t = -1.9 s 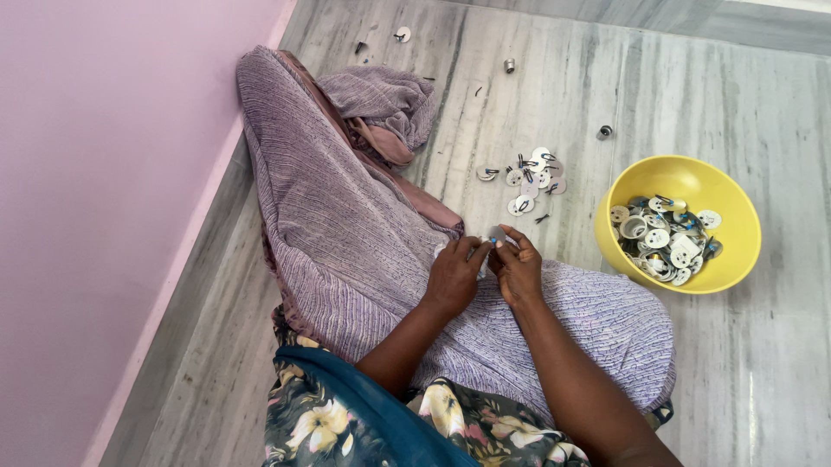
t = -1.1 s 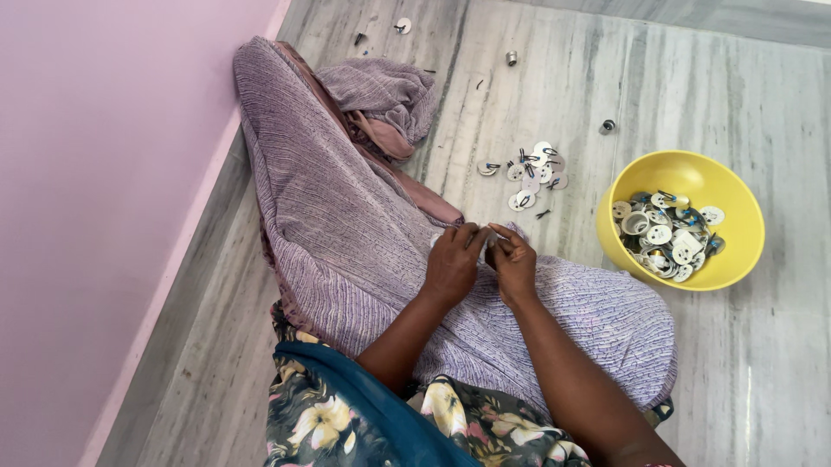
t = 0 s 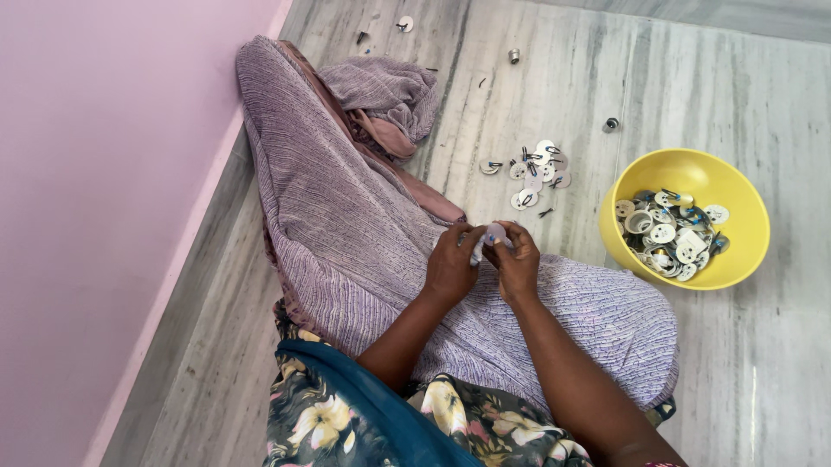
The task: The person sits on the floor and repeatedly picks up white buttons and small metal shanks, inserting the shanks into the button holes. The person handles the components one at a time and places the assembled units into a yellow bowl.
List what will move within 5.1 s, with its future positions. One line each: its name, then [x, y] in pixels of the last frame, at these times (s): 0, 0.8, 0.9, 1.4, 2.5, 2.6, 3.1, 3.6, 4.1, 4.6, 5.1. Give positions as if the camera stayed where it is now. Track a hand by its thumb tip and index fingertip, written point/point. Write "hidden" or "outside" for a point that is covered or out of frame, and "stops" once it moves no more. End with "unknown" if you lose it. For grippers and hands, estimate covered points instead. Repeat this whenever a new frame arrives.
small blue-white cloth scrap: [476, 249] [477, 253] [475, 252] [482, 259] [440, 242] [439, 242] [437, 245] [482, 257] [473, 245] stops

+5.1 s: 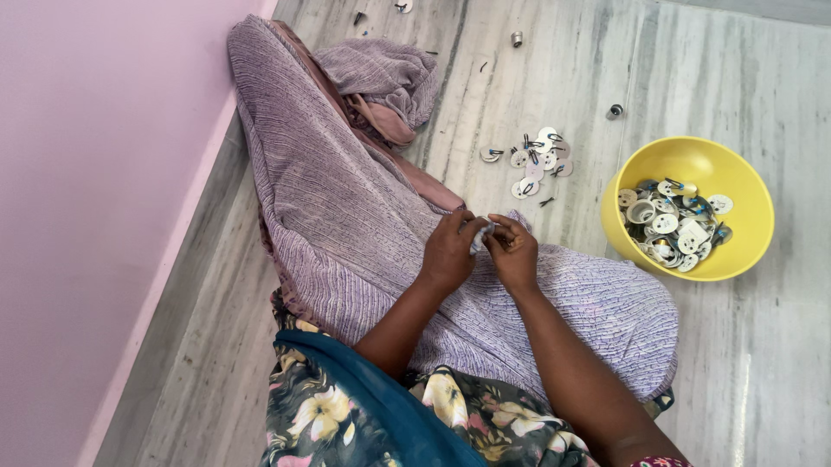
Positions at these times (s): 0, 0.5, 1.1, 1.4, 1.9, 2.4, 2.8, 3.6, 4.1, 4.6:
white button disc with metal clip: [490, 228] [490, 226] [499, 222] [495, 222] [493, 227] [492, 222] [491, 227] [488, 229] [490, 231] [643, 184]
small blue-white cloth scrap: [478, 241] [473, 234] [482, 250] [482, 241] [481, 243] [475, 238] [477, 240] [474, 240] [480, 242] [455, 235]
left hand: [469, 245]/[483, 221] [466, 242]/[478, 216] [472, 257]/[487, 229] [467, 250]/[483, 223] [469, 251]/[484, 223] [468, 250]/[480, 221] [469, 251]/[482, 222] [464, 247]/[478, 219] [469, 251]/[482, 225] [449, 246]/[461, 217]
right hand: [486, 237]/[490, 216] [487, 236]/[492, 217] [500, 227]/[507, 213] [495, 230]/[500, 217] [489, 232]/[495, 222] [493, 231]/[498, 219] [493, 232]/[495, 222] [484, 236]/[484, 217] [487, 236]/[483, 217] [636, 193]/[648, 182]

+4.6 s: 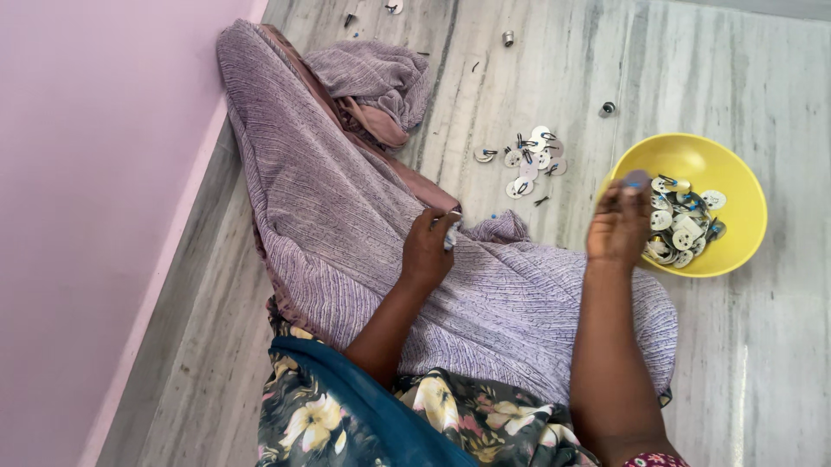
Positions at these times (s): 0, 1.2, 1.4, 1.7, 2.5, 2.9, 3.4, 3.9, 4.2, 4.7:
white button disc with metal clip: hidden [496, 198] [492, 211] [491, 230] [485, 231] stops
small blue-white cloth scrap: [451, 236] [442, 242] [448, 243] [470, 248] [477, 251] [480, 249] [469, 241] stops
left hand: [445, 247]/[456, 218] [440, 252]/[448, 224] [449, 255]/[457, 226] [464, 257]/[478, 227] [467, 258]/[483, 230] [470, 261]/[487, 231] [461, 254]/[473, 222] [460, 250]/[474, 220] [461, 256]/[477, 226] [460, 250]/[472, 221]
right hand: [629, 190]/[641, 178] [503, 198]/[509, 185] [503, 211]/[507, 198] [498, 237]/[502, 225] [485, 239]/[488, 229] stops

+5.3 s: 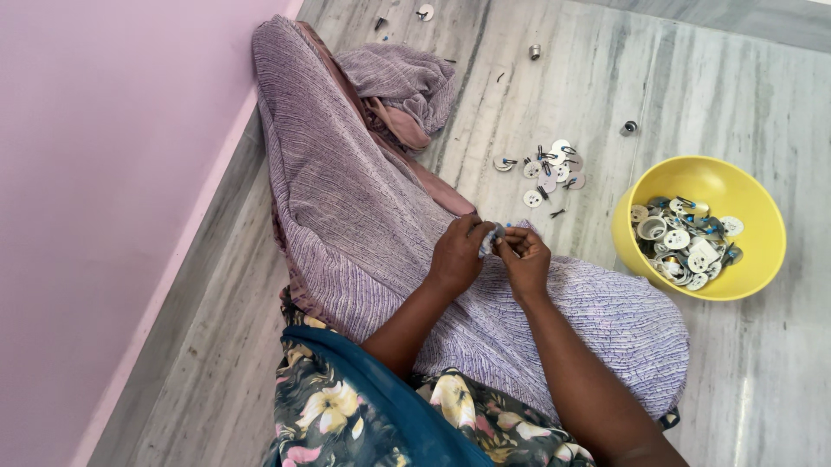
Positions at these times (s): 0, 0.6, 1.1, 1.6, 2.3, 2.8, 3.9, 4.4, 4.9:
small blue-white cloth scrap: [487, 243] [486, 244] [485, 242] [481, 240] [469, 233] [463, 248] [493, 248] [485, 243] [474, 234]
left hand: [477, 250]/[492, 226] [491, 246]/[489, 231] [493, 243]/[488, 230] [492, 242]/[483, 231] [486, 231]/[473, 218] [478, 231]/[470, 219] [494, 259]/[505, 232] [487, 249]/[498, 224] [483, 235]/[485, 218]
right hand: [500, 239]/[504, 230] [494, 241]/[499, 231] [494, 241]/[499, 232] [490, 241]/[494, 233] [504, 237]/[509, 228] [481, 255]/[488, 231] [505, 238]/[505, 233] [511, 233]/[514, 230] [504, 235]/[508, 232]

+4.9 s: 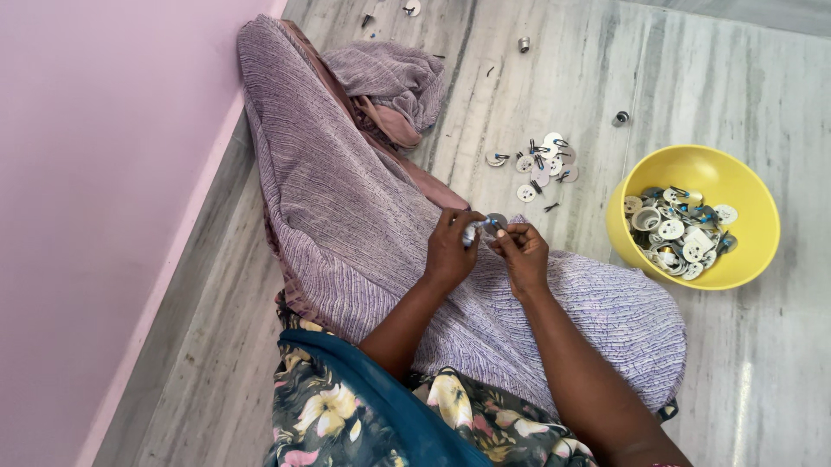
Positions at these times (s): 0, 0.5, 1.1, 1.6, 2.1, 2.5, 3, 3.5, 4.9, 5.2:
small blue-white cloth scrap: [470, 233] [473, 237] [487, 243] [474, 236] [478, 235] [486, 241] [473, 231] [462, 231] [488, 250] [479, 248]
left hand: [479, 234]/[481, 217] [473, 243]/[482, 218] [480, 248]/[494, 228] [469, 244]/[480, 219] [478, 243]/[488, 218] [480, 246]/[495, 221] [480, 233]/[482, 217] [475, 229]/[474, 213] [479, 254]/[496, 232] [472, 249]/[484, 227]

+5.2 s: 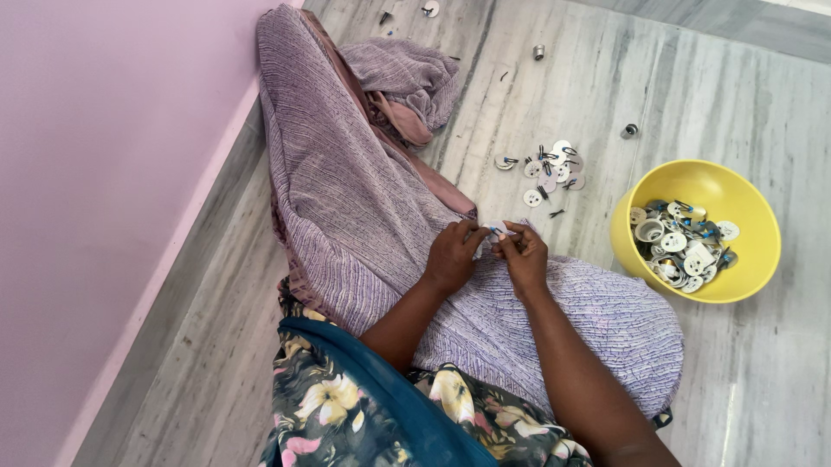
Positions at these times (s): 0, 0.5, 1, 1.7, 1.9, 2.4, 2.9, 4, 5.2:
small blue-white cloth scrap: [479, 250] [478, 251] [481, 258] [480, 259] [481, 259] [478, 255] [447, 228] [441, 229] [476, 247]

